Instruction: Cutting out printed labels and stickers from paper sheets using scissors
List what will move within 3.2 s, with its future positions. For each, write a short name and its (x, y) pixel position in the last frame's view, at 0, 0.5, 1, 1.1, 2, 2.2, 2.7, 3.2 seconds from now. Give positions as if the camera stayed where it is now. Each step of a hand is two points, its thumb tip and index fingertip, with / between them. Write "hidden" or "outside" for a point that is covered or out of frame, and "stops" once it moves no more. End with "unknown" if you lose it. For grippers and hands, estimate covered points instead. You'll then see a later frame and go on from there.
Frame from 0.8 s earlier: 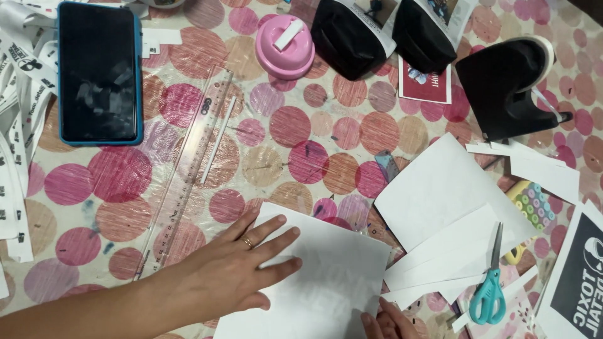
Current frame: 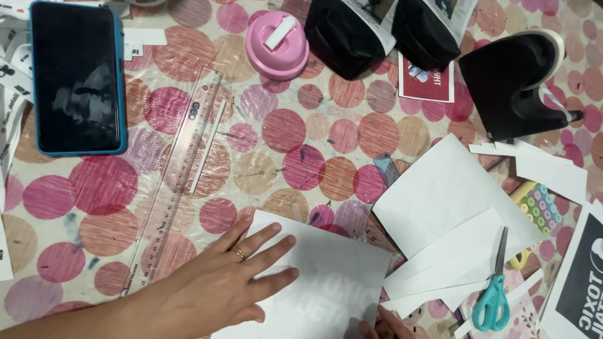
black Toxic Detail printed sheet with white back: (306, 287) (308, 290) (304, 287) (305, 288) (300, 298) (301, 306) outside (510, 260)
left hand: (262, 320)/(294, 274) (260, 322)/(291, 273) (264, 314)/(296, 266) (265, 316)/(297, 269) outside/(295, 280) outside/(304, 287) (264, 295)/(300, 249) (271, 297)/(302, 251)
right hand: (365, 325)/(379, 304) (362, 324)/(372, 309) (364, 322)/(378, 308) (363, 320)/(377, 307) (365, 329)/(383, 308) (368, 330)/(384, 311) outside (458, 314)/(471, 312)

